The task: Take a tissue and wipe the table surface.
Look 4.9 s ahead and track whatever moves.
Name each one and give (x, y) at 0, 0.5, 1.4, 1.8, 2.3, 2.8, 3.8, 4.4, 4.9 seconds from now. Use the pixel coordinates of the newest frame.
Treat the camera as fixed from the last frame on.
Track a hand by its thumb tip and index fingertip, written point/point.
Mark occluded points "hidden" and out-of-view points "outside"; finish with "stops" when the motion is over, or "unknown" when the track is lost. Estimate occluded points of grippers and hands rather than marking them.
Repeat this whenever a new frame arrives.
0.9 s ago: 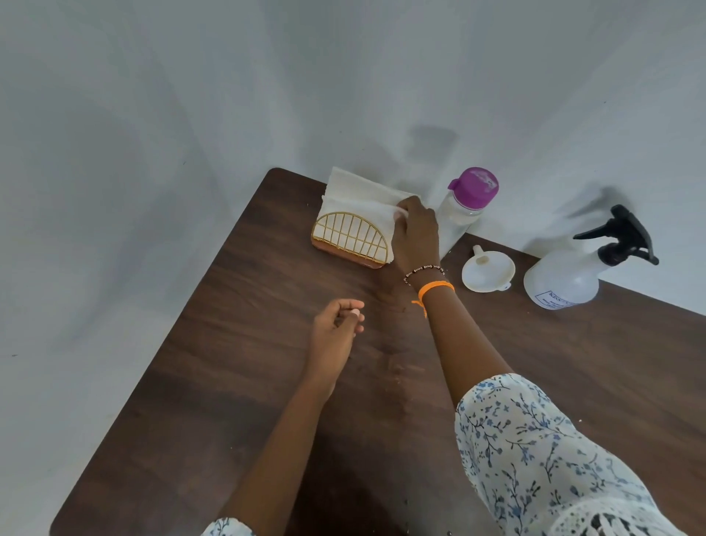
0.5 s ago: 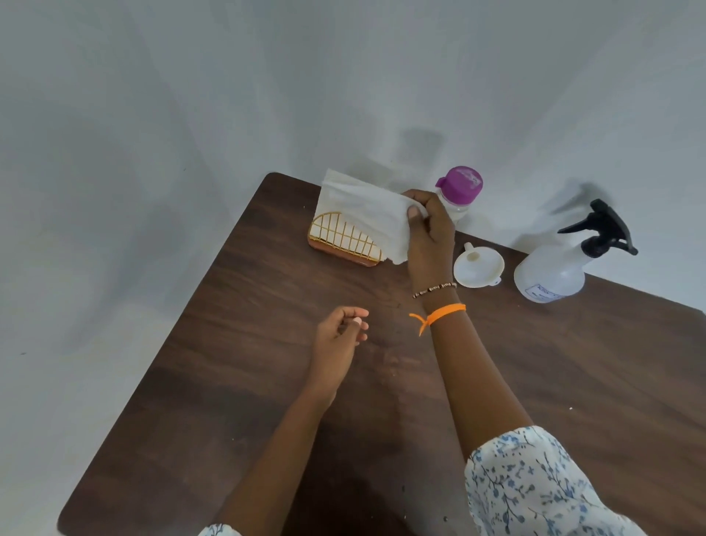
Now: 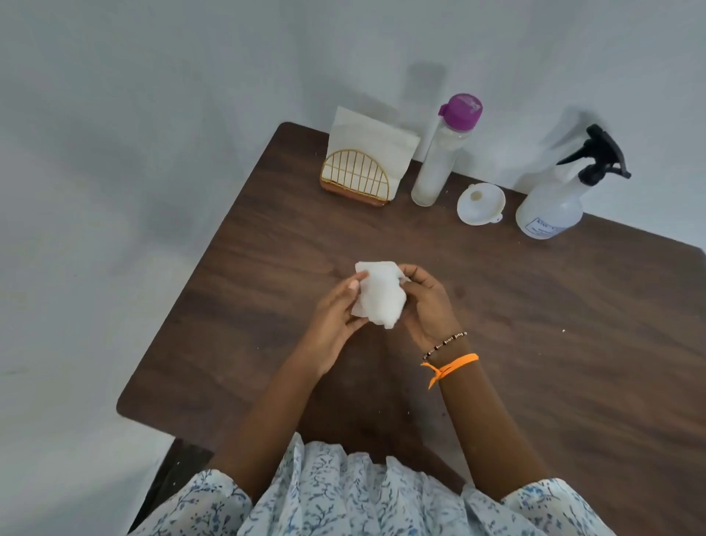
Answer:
white paper tissue: (379, 293) (369, 320) (332, 258) (381, 267) (376, 278) (408, 313) (467, 282) (475, 288) (495, 323)
left hand: (358, 283)/(370, 273) (364, 317)/(364, 315) (290, 333)/(298, 313) (291, 331)/(301, 317) (301, 335)/(312, 320) (351, 324)/(371, 310) (396, 314)/(414, 305) (402, 308)/(419, 302) (403, 302)/(418, 296)
right hand: (397, 286)/(390, 274) (376, 329)/(370, 305) (329, 261)/(331, 261) (382, 269)/(376, 260) (378, 283)/(370, 277) (423, 318)/(417, 312) (465, 288)/(462, 276) (479, 301)/(475, 282) (498, 331)/(494, 319)

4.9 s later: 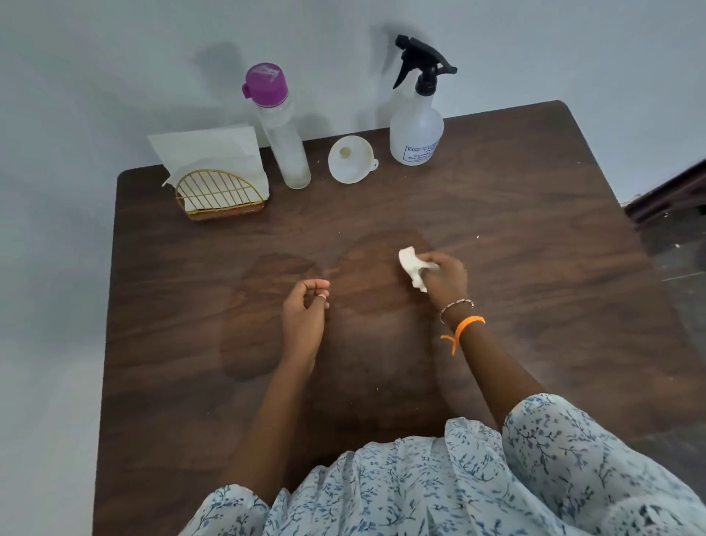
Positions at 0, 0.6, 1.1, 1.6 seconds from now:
white paper tissue: (414, 266) (449, 280) (592, 277) (705, 259)
left hand: (320, 296)/(329, 284) (414, 299)/(421, 283) (563, 299)/(581, 282) outside
right hand: (420, 271)/(411, 263) (455, 294)/(448, 271) (603, 275)/(600, 267) (702, 261)/outside

